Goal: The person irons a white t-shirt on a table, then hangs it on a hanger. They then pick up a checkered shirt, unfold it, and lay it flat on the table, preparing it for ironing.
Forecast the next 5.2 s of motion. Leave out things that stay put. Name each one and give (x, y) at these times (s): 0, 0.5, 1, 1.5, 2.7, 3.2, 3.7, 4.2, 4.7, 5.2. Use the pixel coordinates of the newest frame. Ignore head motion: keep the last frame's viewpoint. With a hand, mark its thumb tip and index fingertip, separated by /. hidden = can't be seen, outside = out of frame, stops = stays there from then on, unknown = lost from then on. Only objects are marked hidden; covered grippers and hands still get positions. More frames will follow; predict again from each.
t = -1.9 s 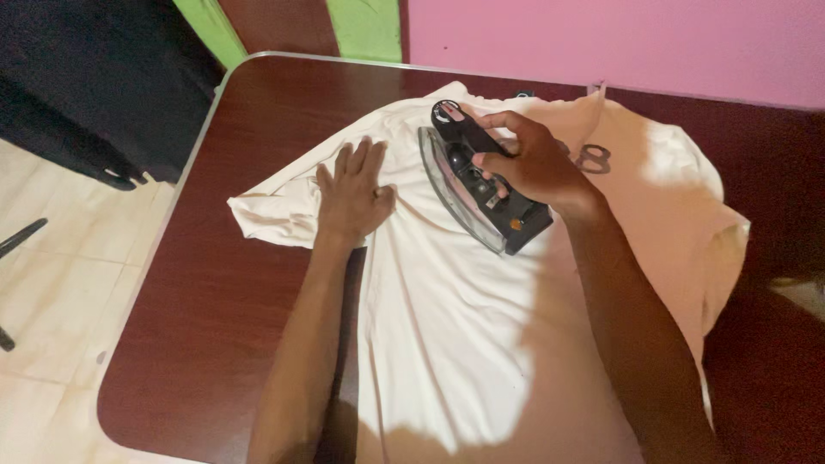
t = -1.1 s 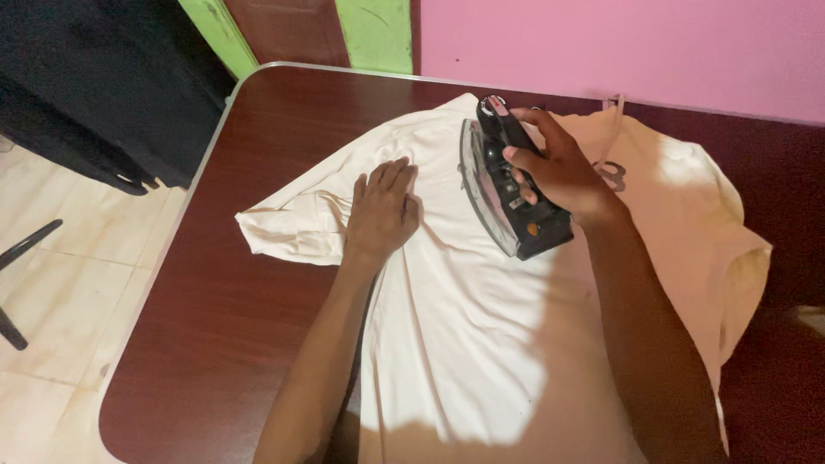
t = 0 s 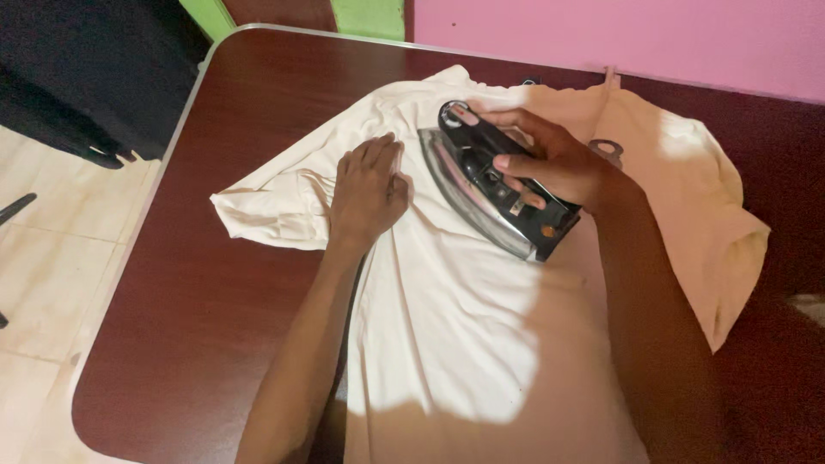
black clothes iron: (499, 188) (533, 173) (518, 194) (502, 187) (538, 166) (505, 189) (490, 181) (506, 166) (513, 174) (499, 189)
right hand: (498, 168)/(479, 119) (540, 152)/(530, 110) (523, 184)/(498, 138) (505, 169)/(484, 124) (544, 139)/(540, 99) (515, 173)/(498, 137) (494, 163)/(486, 121) (509, 139)/(506, 100) (520, 150)/(512, 112) (512, 173)/(495, 138)

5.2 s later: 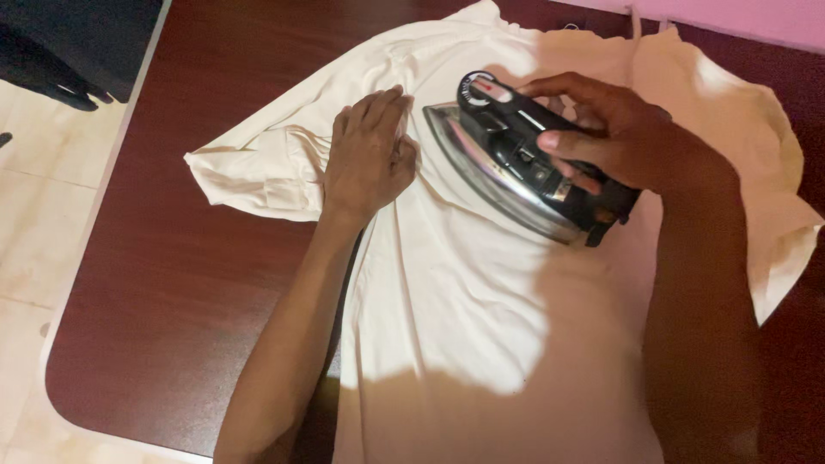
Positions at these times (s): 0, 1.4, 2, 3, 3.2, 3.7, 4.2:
black clothes iron: (530, 161) (538, 169) (541, 168) (537, 171) (537, 180) (547, 278) (519, 289)
white printed t-shirt: (528, 250) (545, 258) (547, 261) (532, 251) stops
left hand: (402, 146)/(407, 100) (432, 311)/(424, 246) (458, 352)/(450, 286) (408, 215)/(399, 164) (407, 218)/(399, 166) (389, 201)/(389, 154) (394, 214)/(414, 169)
right hand: (549, 143)/(531, 98) (538, 144)/(519, 104) (542, 142)/(519, 98) (550, 161)/(546, 96) (538, 166)/(538, 84) (556, 270)/(549, 190) (499, 270)/(478, 205)

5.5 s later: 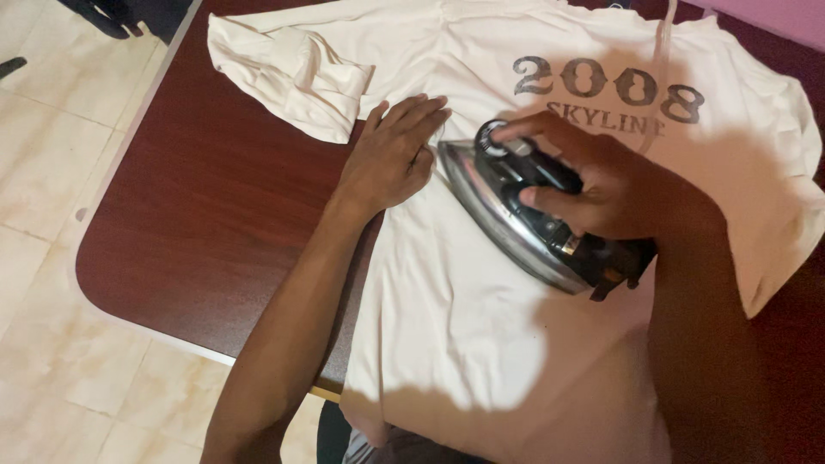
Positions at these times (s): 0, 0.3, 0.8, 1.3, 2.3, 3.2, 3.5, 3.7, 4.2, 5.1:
black clothes iron: (541, 213) (542, 191) (530, 213) (548, 226) (569, 197) (578, 214) (562, 200) (581, 201) (561, 194) (561, 225)
right hand: (522, 200)/(492, 139) (538, 158)/(536, 92) (513, 194)/(493, 139) (535, 223)/(506, 159) (572, 172)/(570, 106) (575, 194)/(569, 127) (551, 172)/(551, 113) (583, 177)/(588, 121) (550, 156)/(567, 110) (545, 210)/(549, 170)

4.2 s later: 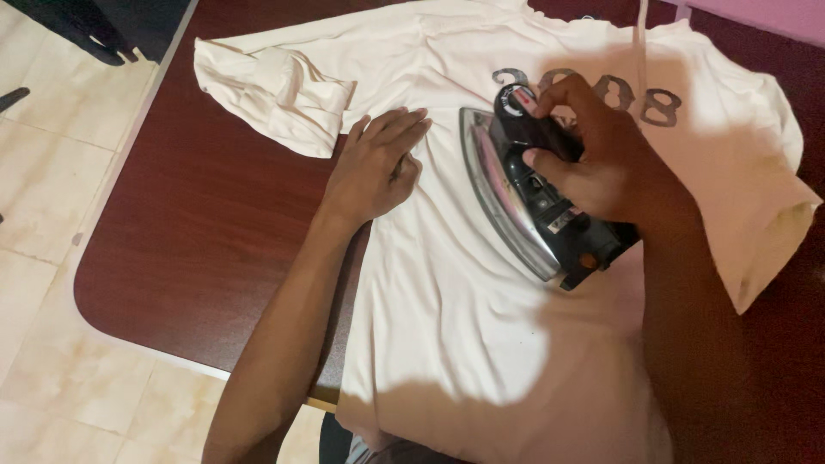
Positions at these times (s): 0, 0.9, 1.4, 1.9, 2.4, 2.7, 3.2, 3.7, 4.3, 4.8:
black clothes iron: (541, 193) (542, 224) (559, 205) (546, 203) (545, 208) (551, 200) (571, 192) (489, 338) (454, 360) (476, 294)
white printed t-shirt: (531, 213) (531, 213) (531, 213) (531, 213) (531, 213) (534, 221) (544, 241) (538, 241) stops
left hand: (407, 160)/(425, 123) (407, 163)/(424, 123) (404, 163)/(423, 122) (405, 161)/(424, 120) (406, 157)/(423, 118) (439, 203)/(427, 142) (395, 297)/(377, 227) (344, 352)/(326, 294) (353, 350)/(348, 295) (345, 356)/(343, 296)
right hand: (529, 157)/(541, 112) (526, 210)/(528, 171) (547, 178)/(555, 130) (531, 177)/(539, 130) (523, 182)/(532, 139) (531, 169)/(537, 123) (562, 162)/(565, 110) (468, 328)/(449, 273) (469, 360)/(411, 301) (487, 287)/(466, 210)

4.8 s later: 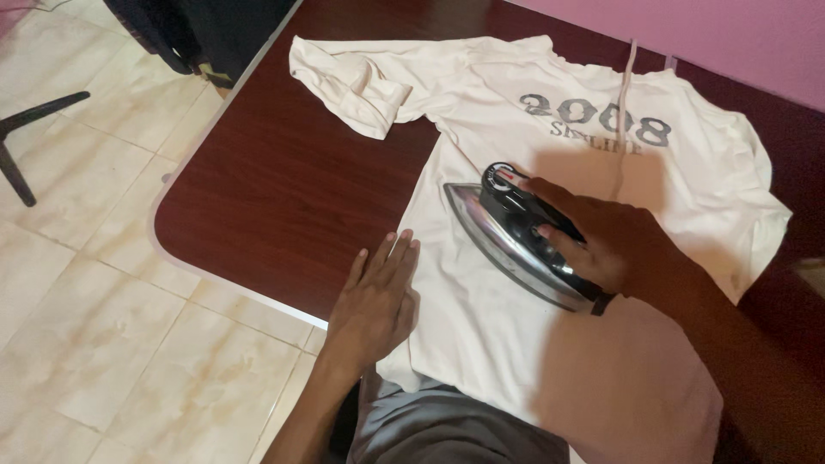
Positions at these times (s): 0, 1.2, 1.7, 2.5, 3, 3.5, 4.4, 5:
black clothes iron: (523, 241) (510, 231) (518, 254) (507, 250) (519, 265) (514, 252) (539, 249) (534, 252)
right hand: (534, 234)/(521, 173) (519, 225)/(503, 160) (519, 251)/(502, 193) (491, 236)/(487, 189) (511, 262)/(501, 223) (487, 226)/(479, 179) (523, 232)/(531, 197) (514, 233)/(524, 202)

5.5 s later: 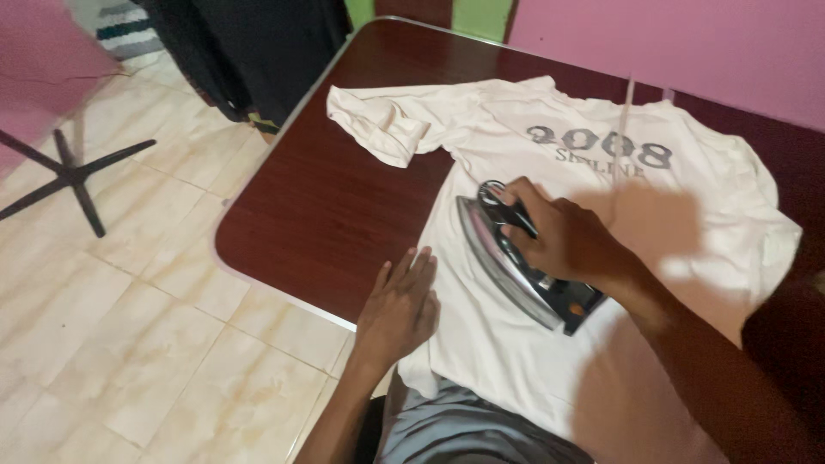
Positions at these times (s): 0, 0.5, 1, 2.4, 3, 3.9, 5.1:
black clothes iron: (526, 258) (517, 266) (514, 294) (502, 308) (512, 322) (512, 309) (485, 320)
left hand: (431, 296)/(431, 259) (429, 291)/(429, 257) (422, 293)/(424, 259) (412, 284)/(417, 250) (409, 289)/(417, 253) (408, 291)/(418, 252) (402, 250)/(426, 226)
right hand: (506, 233)/(511, 202) (494, 240)/(505, 214) (495, 275)/(495, 244) (481, 293)/(480, 259) (491, 305)/(489, 269) (494, 289)/(494, 252) (470, 307)/(463, 275)

